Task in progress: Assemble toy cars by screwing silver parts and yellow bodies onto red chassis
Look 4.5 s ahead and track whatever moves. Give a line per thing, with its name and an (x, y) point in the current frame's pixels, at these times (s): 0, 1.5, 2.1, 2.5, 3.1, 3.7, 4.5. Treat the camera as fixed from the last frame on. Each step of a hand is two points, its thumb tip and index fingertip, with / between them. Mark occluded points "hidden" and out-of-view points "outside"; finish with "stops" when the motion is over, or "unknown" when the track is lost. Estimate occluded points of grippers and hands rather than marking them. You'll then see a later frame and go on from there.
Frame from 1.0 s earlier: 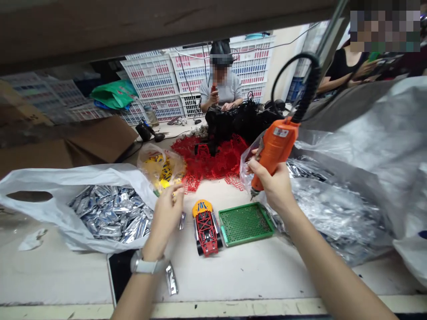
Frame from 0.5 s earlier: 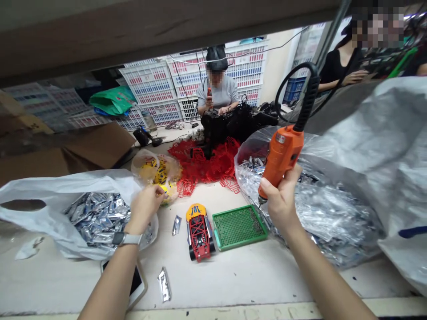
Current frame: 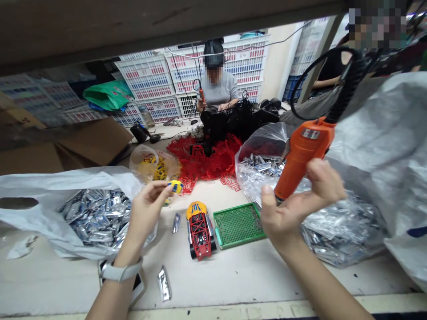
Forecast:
orange electric screwdriver: (302, 158) (309, 145) (309, 145) (309, 150) (241, 179) (244, 192) (252, 182)
yellow and red toy car body: (199, 229) (200, 235) (199, 233) (203, 233) (206, 236) stops
small yellow and blue roof piece: (175, 187) (198, 227) (196, 226) (201, 227) (204, 229) stops
black toy car chassis: (202, 240) (199, 245) (199, 243) (204, 244) (207, 246) stops
left hand: (173, 187)/(170, 186) (193, 209)/(200, 202) (197, 227)/(197, 204) (204, 228)/(204, 207) (205, 230)/(207, 209) stops
right hand: (264, 185)/(298, 160) (199, 232)/(192, 224) (206, 225)/(195, 221) (322, 156)/(294, 158) (222, 197)/(223, 187) (221, 201)/(227, 200) (225, 192)/(231, 190)

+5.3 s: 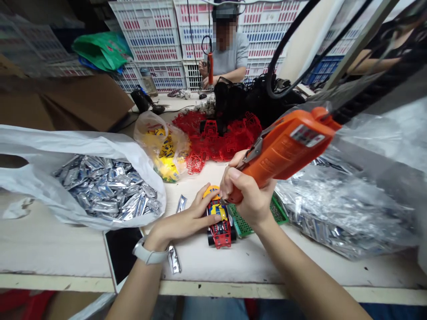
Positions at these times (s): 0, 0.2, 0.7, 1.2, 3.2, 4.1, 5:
orange electric screwdriver: (280, 153) (298, 151) (326, 146) (343, 144) (287, 149) (287, 173) (313, 159)
left hand: (222, 217)/(220, 189) (222, 217)/(221, 187) (224, 201)/(225, 201) (223, 202)/(226, 201) (221, 215)/(219, 188) (222, 212)/(219, 190) (221, 209)/(218, 190)
right hand: (229, 168)/(233, 164) (240, 165)/(244, 160) (256, 160)/(259, 157) (261, 160)/(266, 156) (234, 166)/(236, 162) (247, 184)/(251, 182) (244, 183)/(249, 178)

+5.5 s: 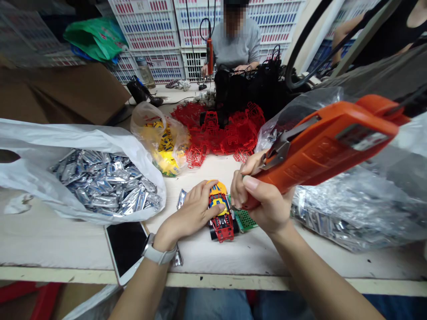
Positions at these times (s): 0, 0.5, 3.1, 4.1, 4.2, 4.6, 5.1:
orange electric screwdriver: (320, 151) (313, 151) (282, 154) (402, 116) stops
yellow and red toy car body: (221, 212) (221, 212) hidden (203, 211) (204, 208) (215, 204) (231, 188)
small yellow and blue roof piece: (220, 205) (219, 205) hidden hidden (214, 214) (225, 206) (241, 193)
black toy car chassis: (223, 223) (223, 223) hidden (195, 217) (196, 215) (208, 214) (219, 205)
right hand: (241, 179)/(245, 173) (242, 178)/(247, 172) (222, 184)/(229, 180) (195, 224)/(207, 196) (199, 220)/(208, 195) (211, 211)/(217, 190) (231, 194)/(239, 180)

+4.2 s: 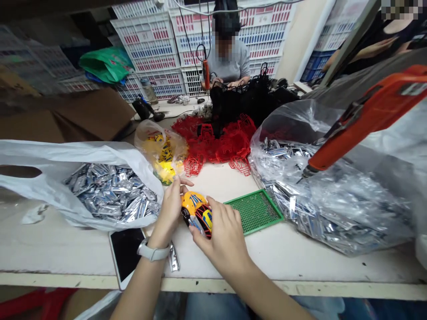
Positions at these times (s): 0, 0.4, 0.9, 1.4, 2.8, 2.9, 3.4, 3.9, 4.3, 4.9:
yellow and red toy car body: (198, 213) (209, 210) (221, 194) (62, 317) hidden hidden hidden hidden hidden hidden
small yellow and blue roof piece: (207, 219) (218, 211) (230, 198) hidden hidden hidden hidden hidden hidden hidden
black toy car chassis: (191, 220) (202, 219) (211, 209) hidden hidden (194, 193) (204, 191) (191, 187) (194, 188) (208, 219)
red lattice car frame: hidden hidden hidden hidden (236, 167) (238, 164) (225, 170) (226, 176) (238, 182) (221, 213)
left hand: (181, 172)/(191, 185) (174, 172)/(188, 184) (203, 193)/(196, 201) unknown
right hand: (194, 225)/(202, 201) (205, 216)/(211, 197) (221, 199)/(229, 186) outside/(86, 298) (237, 169)/(243, 160) (237, 170)/(244, 161) (230, 188)/(236, 169) (227, 195)/(233, 176) (231, 194)/(237, 175) (221, 202)/(212, 182)

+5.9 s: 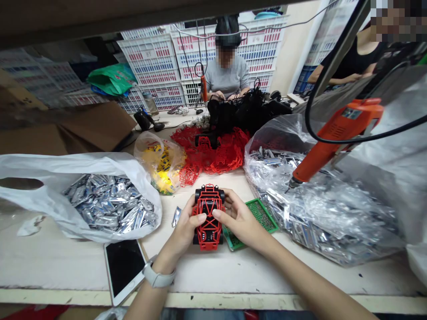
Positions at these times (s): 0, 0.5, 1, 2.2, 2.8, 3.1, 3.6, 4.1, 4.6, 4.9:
left hand: (207, 212)/(209, 195) (208, 211)/(210, 195) (208, 203)/(212, 195) (211, 211)/(214, 197) (211, 209)/(215, 197) (215, 212)/(215, 197) (214, 207)/(216, 198) (215, 210)/(216, 198) (214, 210)/(215, 198) (211, 206)/(213, 196)
right hand: (212, 212)/(211, 193) (213, 210)/(210, 190) (209, 215)/(209, 192) (209, 228)/(214, 188) (209, 227)/(209, 192) (210, 225)/(208, 196) (212, 215)/(207, 198) (211, 221)/(208, 199) (210, 219)/(205, 193) (211, 211)/(212, 186)

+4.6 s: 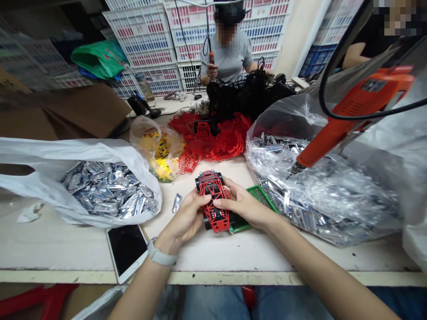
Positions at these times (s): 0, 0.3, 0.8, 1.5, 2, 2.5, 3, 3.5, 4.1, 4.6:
black toy car chassis: (213, 202) (212, 201) (206, 195) (143, 182) (104, 190) (145, 181) (210, 200) (204, 195) (206, 193) (208, 188)
red lattice car frame: (213, 201) (212, 200) (206, 195) (139, 193) (106, 202) (141, 191) (201, 201) (194, 196) (197, 194) (200, 192)
silver side panel: (177, 203) (177, 203) (177, 203) (174, 207) (172, 210) (188, 211) (217, 201) (211, 191) (212, 188) (218, 181)
left hand: (214, 195)/(216, 184) (212, 191)/(213, 182) (208, 192)/(202, 179) (144, 183)/(138, 171) (96, 188)/(114, 183) (139, 172)/(148, 171) (212, 189)/(210, 183) (209, 187)/(200, 180) (209, 188)/(198, 180) (209, 187)/(195, 178)
right hand: (211, 203)/(205, 179) (211, 196)/(212, 172) (211, 196)/(206, 188) (164, 199)/(153, 171) (178, 205)/(175, 205) (198, 206)/(194, 209) (226, 198)/(214, 198) (220, 200)/(207, 188) (215, 198)/(209, 187) (218, 191)/(216, 179)

